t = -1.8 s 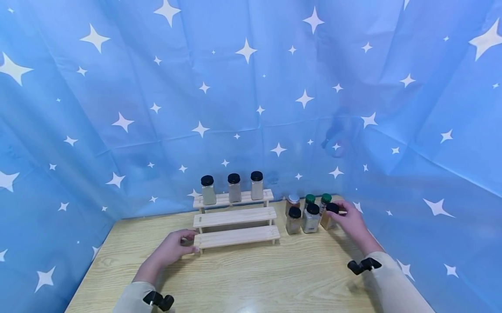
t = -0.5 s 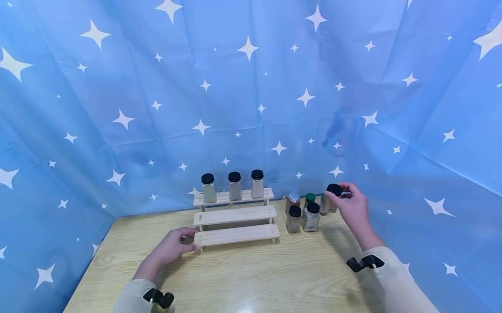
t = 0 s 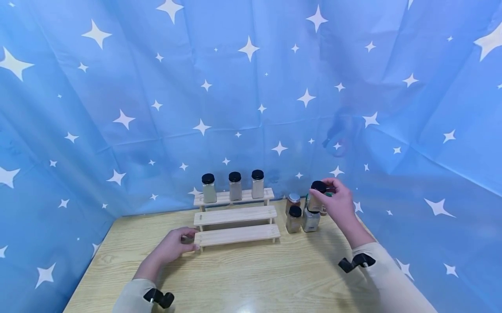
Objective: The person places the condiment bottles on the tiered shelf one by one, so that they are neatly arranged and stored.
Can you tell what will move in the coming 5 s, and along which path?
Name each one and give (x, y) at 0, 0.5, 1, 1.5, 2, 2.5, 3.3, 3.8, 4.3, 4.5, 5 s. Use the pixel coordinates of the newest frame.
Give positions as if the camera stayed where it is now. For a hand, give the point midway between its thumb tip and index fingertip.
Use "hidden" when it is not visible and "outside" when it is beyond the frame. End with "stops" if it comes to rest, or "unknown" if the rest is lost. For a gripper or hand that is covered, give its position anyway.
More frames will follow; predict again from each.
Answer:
black-lidded jar of orange-tan spice: (316, 197) (299, 197) (285, 198) (270, 200) (256, 202) (242, 204) (223, 205) (216, 207) (211, 208) stops
right hand: (321, 186) (304, 188) (289, 190) (273, 191) (259, 194) (244, 196) (225, 198) (217, 199) (212, 200) stops

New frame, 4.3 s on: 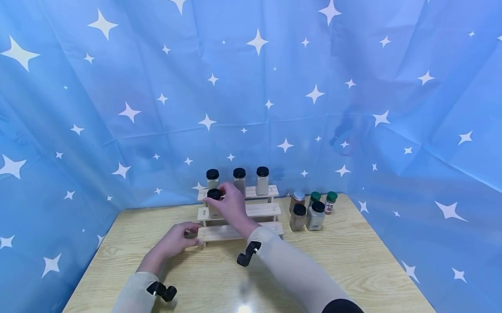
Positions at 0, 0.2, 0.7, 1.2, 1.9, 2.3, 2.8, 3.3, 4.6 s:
right hand: (216, 195) (215, 195) (214, 196) (214, 196) (220, 196) (238, 204) (273, 206) (307, 202) (323, 208)

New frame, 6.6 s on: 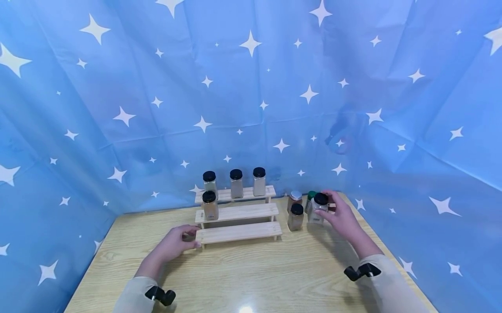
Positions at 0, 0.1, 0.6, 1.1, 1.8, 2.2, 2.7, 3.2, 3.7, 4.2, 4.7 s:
black-lidded jar of white seasoning: (318, 208) (318, 206) (313, 201) (302, 200) (269, 198) (257, 200) (247, 201) (239, 203) stops
right hand: (324, 201) (324, 200) (318, 194) (308, 191) (273, 192) (261, 193) (250, 195) (242, 196) stops

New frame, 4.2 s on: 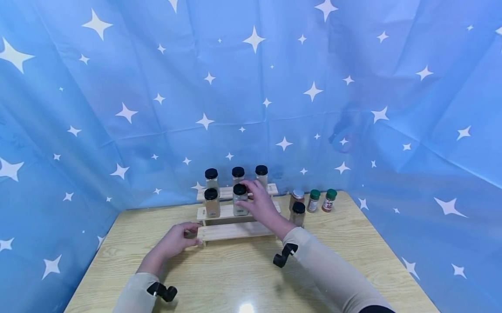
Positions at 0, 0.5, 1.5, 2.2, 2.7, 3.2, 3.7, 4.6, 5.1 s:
right hand: (244, 193) (244, 192) (251, 192) (281, 195) (295, 201) (302, 205) stops

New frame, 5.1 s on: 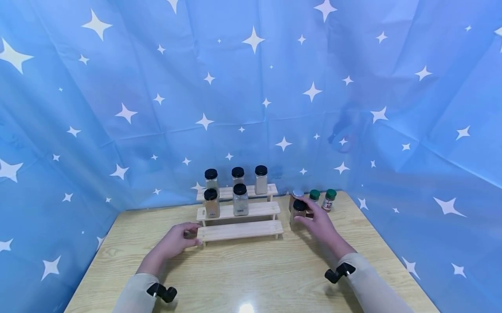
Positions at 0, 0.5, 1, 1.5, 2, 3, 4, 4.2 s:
black-lidded jar of brown spice: (298, 214) (296, 206) (290, 201) (279, 198) (269, 199) (264, 199) stops
right hand: (302, 208) (300, 201) (293, 194) (282, 192) (273, 193) (266, 194) (269, 194) (271, 194)

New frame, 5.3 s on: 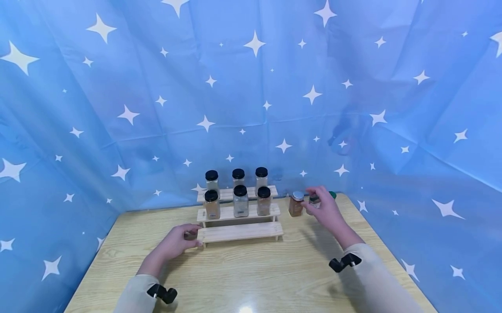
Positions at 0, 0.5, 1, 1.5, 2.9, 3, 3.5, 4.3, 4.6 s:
green-capped bottle with red label: (332, 196) (332, 196) (332, 196) (329, 202) (331, 202) (332, 202) (327, 201) (299, 213) (285, 218)
right hand: (310, 197) (330, 193) (334, 193) (335, 194) (337, 194) (337, 193) (333, 193) (303, 206) (288, 212)

